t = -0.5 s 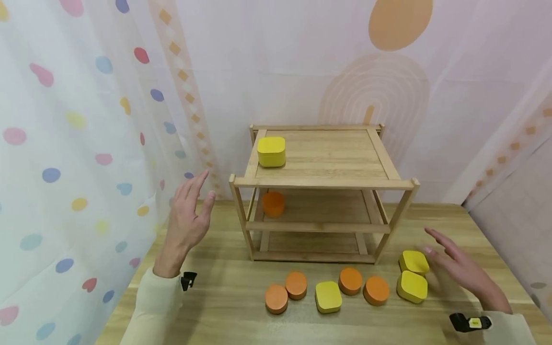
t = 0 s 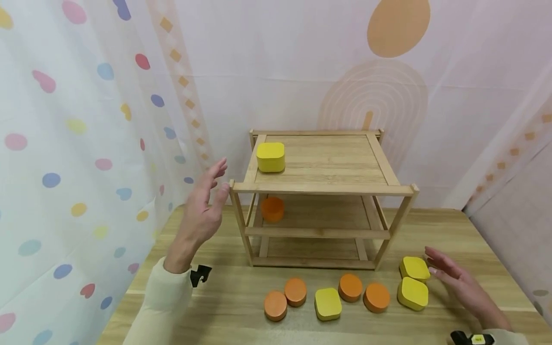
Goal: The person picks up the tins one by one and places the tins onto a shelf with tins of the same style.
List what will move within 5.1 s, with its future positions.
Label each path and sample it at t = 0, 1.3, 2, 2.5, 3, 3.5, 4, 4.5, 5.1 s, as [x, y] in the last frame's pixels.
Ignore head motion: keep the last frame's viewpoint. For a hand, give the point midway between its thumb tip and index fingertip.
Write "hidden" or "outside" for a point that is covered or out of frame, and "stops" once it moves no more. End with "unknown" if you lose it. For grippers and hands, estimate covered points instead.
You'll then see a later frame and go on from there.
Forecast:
yellow square tin: [415, 269] [415, 269] [415, 269] [415, 269] [415, 267] [414, 268] [418, 266] [445, 235] [453, 199]
left hand: [216, 173] [234, 177] [232, 177] [233, 178] [232, 180] stops
right hand: [413, 256] [402, 262] [402, 261] [402, 260] [402, 262] [402, 262] [405, 259] [434, 231] [447, 194]

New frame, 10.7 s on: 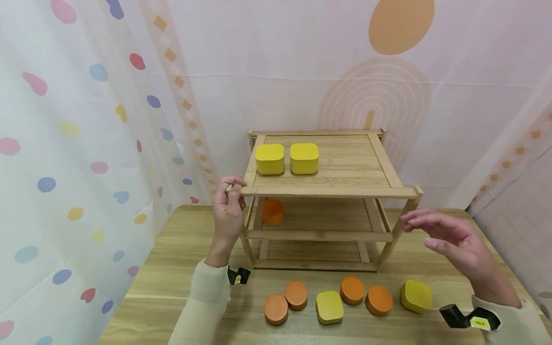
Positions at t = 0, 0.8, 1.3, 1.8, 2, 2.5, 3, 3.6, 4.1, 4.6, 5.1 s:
yellow square tin: [417, 296] [417, 296] [417, 296] [417, 296] [417, 296] [416, 297] [416, 295] [416, 293] [417, 292] [417, 291] [420, 284]
right hand: [403, 232] [409, 253] [405, 274] [403, 285] [403, 288] [401, 290] [400, 288] [400, 287] [402, 284] [403, 282] [407, 276]

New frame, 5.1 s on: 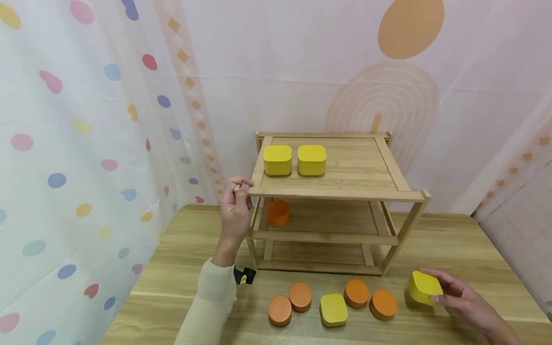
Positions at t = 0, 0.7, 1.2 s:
yellow square tin: [425, 287] [436, 270] hidden
right hand: [412, 280] [423, 265] unknown

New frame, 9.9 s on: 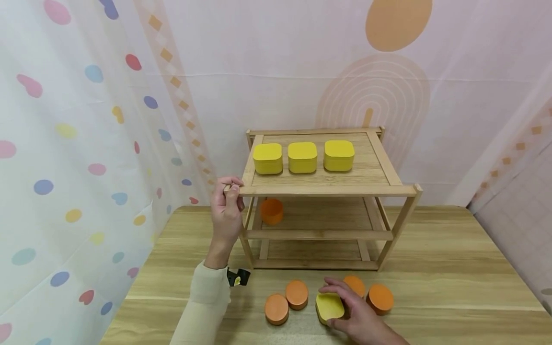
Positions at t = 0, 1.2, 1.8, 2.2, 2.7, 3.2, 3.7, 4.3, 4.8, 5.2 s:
yellow square tin: [329, 308] [321, 304] [321, 304] [321, 304] [321, 304] [321, 303] [323, 300] [325, 288] [329, 275] [336, 259]
right hand: [309, 304] [302, 300] [302, 300] [302, 300] [301, 298] [301, 298] [303, 295] [305, 284] [311, 270] [318, 255]

